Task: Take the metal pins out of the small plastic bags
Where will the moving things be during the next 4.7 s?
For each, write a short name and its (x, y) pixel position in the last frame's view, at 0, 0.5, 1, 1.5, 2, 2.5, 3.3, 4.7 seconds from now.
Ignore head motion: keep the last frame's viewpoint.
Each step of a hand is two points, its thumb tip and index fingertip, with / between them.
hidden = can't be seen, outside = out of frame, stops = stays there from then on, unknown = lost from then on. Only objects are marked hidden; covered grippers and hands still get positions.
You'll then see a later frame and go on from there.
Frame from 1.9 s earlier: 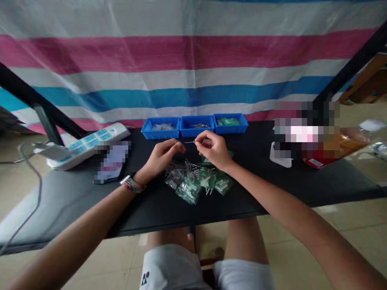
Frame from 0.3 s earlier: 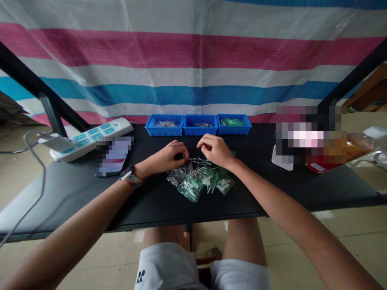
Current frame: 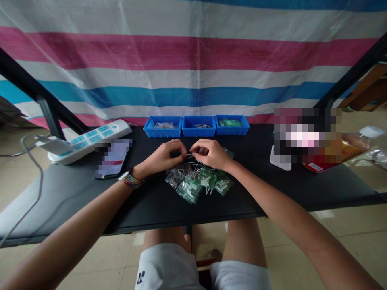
metal pin: (189, 154) (188, 148) (188, 146) (188, 145) (188, 145) (196, 136) hidden hidden
metal pin: hidden hidden hidden (190, 156) (190, 156) (190, 156) (190, 156) (189, 144)
left hand: (188, 156)/(186, 158) (190, 150)/(187, 151) (187, 147)/(184, 149) (183, 141)/(179, 153) (184, 146)/(180, 153) (188, 151)/(186, 155) (186, 157)/(187, 157) (184, 145)/(184, 149)
right hand: (193, 154)/(192, 154) (188, 153)/(187, 148) (189, 147)/(192, 147) (191, 146)/(196, 146) (191, 145)/(195, 146) (200, 136)/(203, 136) (194, 155)/(192, 156) (193, 146)/(193, 142)

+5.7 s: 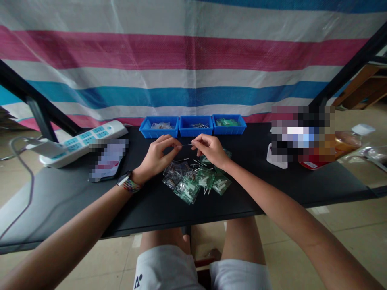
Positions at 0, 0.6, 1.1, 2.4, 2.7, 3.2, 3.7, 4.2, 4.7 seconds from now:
metal pin: (187, 145) (189, 144) (203, 125) hidden hidden hidden hidden hidden hidden
metal pin: hidden hidden (186, 160) (187, 144) (187, 147) (187, 144) (188, 144) (186, 145) (199, 128)
left hand: (181, 147)/(180, 151) (183, 148)/(182, 151) (181, 161)/(183, 161) (183, 147)/(181, 146) (182, 147)/(180, 149) (182, 144)/(179, 151) (183, 148)/(181, 149) (182, 146)/(179, 151) (188, 158)/(193, 158)
right hand: (190, 142)/(194, 146) (193, 143)/(198, 143) (207, 127)/(207, 126) (192, 142)/(195, 146) (190, 143)/(193, 145) (190, 144)/(194, 145) (192, 139)/(196, 145) (190, 147)/(194, 145) (203, 129)/(205, 130)

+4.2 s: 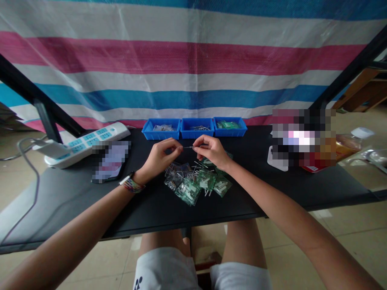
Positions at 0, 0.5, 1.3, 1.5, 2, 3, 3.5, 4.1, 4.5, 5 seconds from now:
metal pin: (188, 147) (201, 130) hidden hidden hidden hidden hidden hidden hidden hidden
metal pin: hidden hidden (195, 161) (190, 153) (187, 150) (189, 146) (187, 147) (187, 147) stops
left hand: (184, 148)/(181, 153) (190, 160)/(194, 160) (190, 160)/(190, 162) (186, 155)/(185, 155) (190, 152)/(186, 153) (187, 148)/(182, 151) (184, 145)/(181, 156) (184, 146)/(180, 153) (184, 145)/(180, 157) (186, 149)/(183, 147)
right hand: (192, 149)/(196, 147) (204, 132)/(206, 133) (199, 142)/(196, 143) (192, 152)/(191, 151) (188, 153)/(189, 151) (189, 145)/(194, 150) (188, 149)/(192, 150) (189, 146)/(192, 154) (190, 148)/(193, 146) (192, 143)/(192, 141)

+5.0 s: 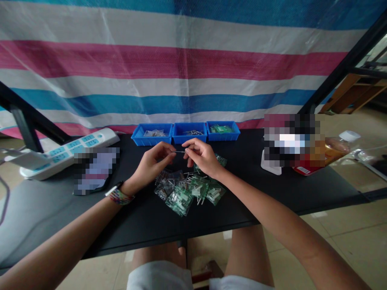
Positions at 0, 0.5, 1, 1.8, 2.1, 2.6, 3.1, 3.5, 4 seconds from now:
metal pin: (180, 151) (179, 152) (179, 153) (180, 152) (198, 130) hidden hidden hidden hidden
small green plastic bag of pins: (200, 167) (200, 167) (200, 167) (200, 167) (200, 167) (200, 168) (196, 161) (180, 158) (175, 155)
left hand: (177, 156)/(174, 153) (176, 153)/(172, 161) (176, 155)/(173, 158) (174, 152)/(172, 159) (172, 151)/(173, 158) (175, 154)/(175, 161) (177, 156)/(177, 157) (180, 157)/(175, 162) (169, 146)/(172, 168)
right hand: (184, 150)/(183, 148) (183, 152)/(185, 151) (183, 150)/(185, 154) (185, 151)/(189, 151) (201, 134)/(202, 133) (197, 164)/(199, 159) (193, 155)/(198, 152) (179, 157)/(183, 152) (179, 158)/(181, 159)

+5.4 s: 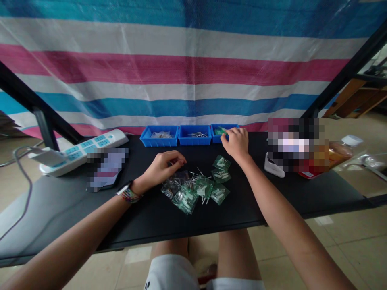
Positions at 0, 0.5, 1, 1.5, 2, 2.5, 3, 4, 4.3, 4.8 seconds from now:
small green plastic bag of pins: (221, 163) (220, 162) (197, 146) (190, 154) (182, 154) (185, 155) (183, 154) (216, 135) (222, 131) (222, 131)
left hand: (185, 161)/(185, 165) (186, 163)/(186, 167) (185, 159)/(185, 158) (185, 155)/(180, 161) (182, 155)/(180, 162) (184, 155)/(182, 155) (180, 150)/(180, 158) (186, 162)/(187, 162) (189, 172)/(196, 169) (188, 176)/(194, 175)
right hand: (224, 134)/(224, 133) (219, 169)/(225, 162) (193, 155)/(200, 145) (183, 156)/(188, 156) (186, 158)/(180, 156) (184, 156)/(187, 153) (188, 156)/(183, 156) unknown

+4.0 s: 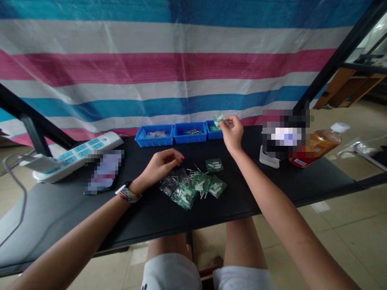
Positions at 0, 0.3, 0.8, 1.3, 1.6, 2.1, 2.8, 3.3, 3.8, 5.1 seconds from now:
small green plastic bag of pins: (210, 131) (217, 127) (217, 127) hidden hidden hidden hidden hidden hidden hidden
metal pin: hidden hidden (192, 168) (185, 161) (183, 153) (183, 151) (183, 151) (194, 133) hidden hidden
small clear plastic bag of pins: hidden hidden hidden hidden hidden hidden (178, 173) (178, 173) (178, 172) (180, 148)
left hand: (183, 160)/(184, 160) (187, 169)/(194, 166) (186, 173)/(192, 172) (184, 160)/(184, 157) (180, 155)/(178, 158) (176, 149)/(175, 156) (179, 152)/(176, 154) (176, 152)/(175, 153) (176, 153)/(175, 153) (177, 149)/(176, 158)

